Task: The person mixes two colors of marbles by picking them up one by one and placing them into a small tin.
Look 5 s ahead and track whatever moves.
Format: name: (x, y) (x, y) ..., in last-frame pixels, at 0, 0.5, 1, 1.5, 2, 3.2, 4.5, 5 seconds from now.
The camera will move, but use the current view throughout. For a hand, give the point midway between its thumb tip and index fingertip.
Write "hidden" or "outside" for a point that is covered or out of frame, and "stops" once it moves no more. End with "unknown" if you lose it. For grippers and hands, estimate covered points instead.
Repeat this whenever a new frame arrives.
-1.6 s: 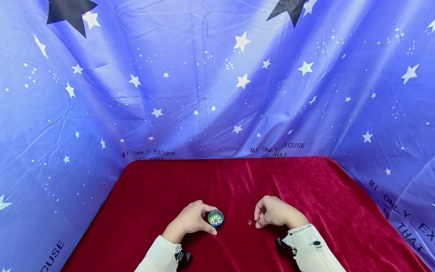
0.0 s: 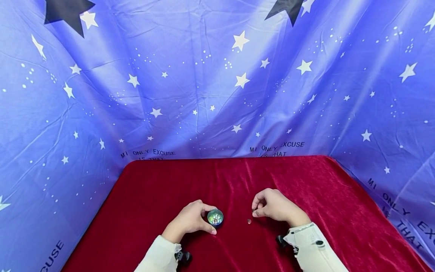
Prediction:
small glass marble: (254, 211) (249, 207) (243, 207) (238, 206) (234, 207) (226, 212) (222, 217) (221, 217)
right hand: (260, 214) (256, 210) (249, 210) (245, 209) (240, 210) (232, 215) (228, 219) (227, 219)

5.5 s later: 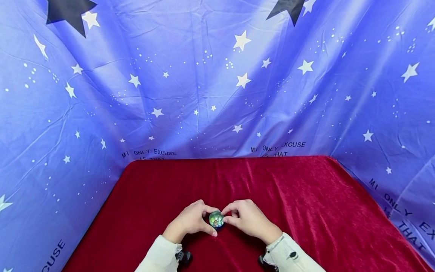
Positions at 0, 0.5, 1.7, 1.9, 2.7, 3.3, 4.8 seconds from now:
right hand: (228, 219) (232, 218) (246, 215) (248, 216) (257, 224) (259, 226) (255, 220)

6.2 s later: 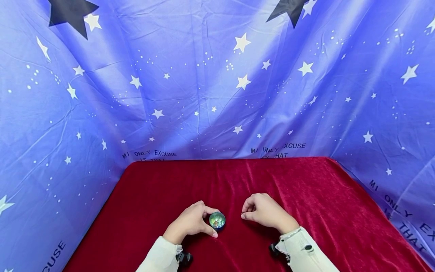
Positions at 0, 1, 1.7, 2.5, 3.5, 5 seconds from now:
small glass marble: (243, 214) (236, 214) (231, 216) (227, 216) (225, 215) (223, 216)
right hand: (249, 217) (243, 216) (237, 218) (233, 218) (231, 218) (228, 219)

